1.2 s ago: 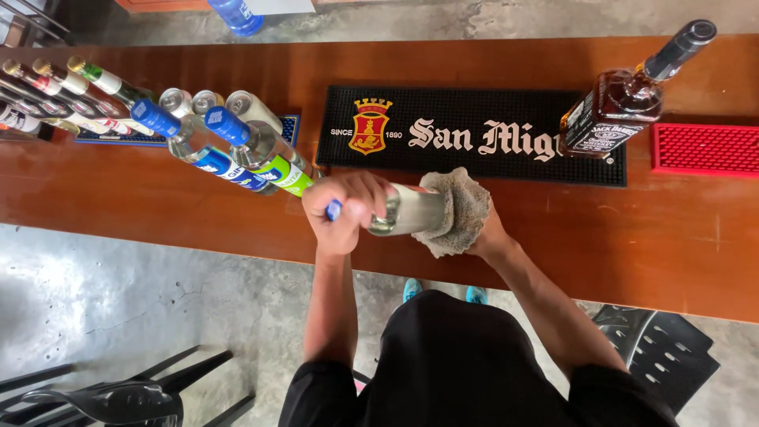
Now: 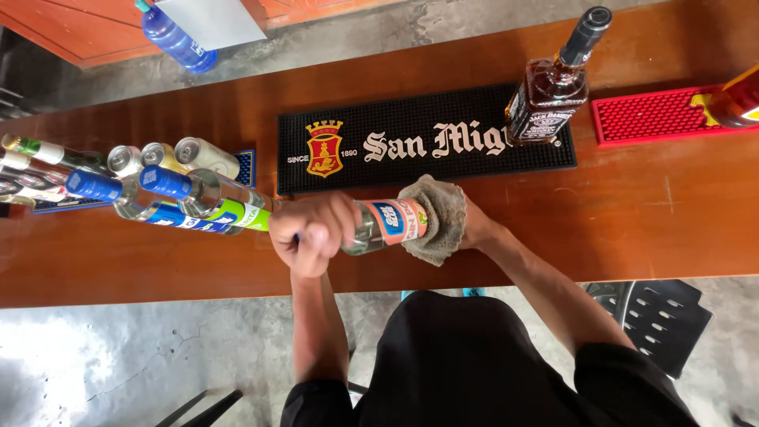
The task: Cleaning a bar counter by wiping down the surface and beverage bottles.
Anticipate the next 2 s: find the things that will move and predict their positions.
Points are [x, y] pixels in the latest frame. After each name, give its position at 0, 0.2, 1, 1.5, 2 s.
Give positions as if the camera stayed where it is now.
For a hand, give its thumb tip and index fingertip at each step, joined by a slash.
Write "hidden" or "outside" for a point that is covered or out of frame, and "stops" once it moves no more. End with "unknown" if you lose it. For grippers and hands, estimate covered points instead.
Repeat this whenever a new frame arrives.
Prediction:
clear bottle with pink label and blue cap: [377, 225] [366, 224] [362, 207] [308, 202] [305, 202]
gray cleaning cloth: [439, 221] [437, 220] [413, 213] stops
left hand: [317, 224]/[318, 242] [298, 215]/[309, 224] [348, 160]/[331, 197] [294, 146]/[267, 180] [293, 155]/[267, 149]
right hand: [415, 250]/[406, 205] [405, 247]/[407, 202] [395, 226]/[404, 193] stops

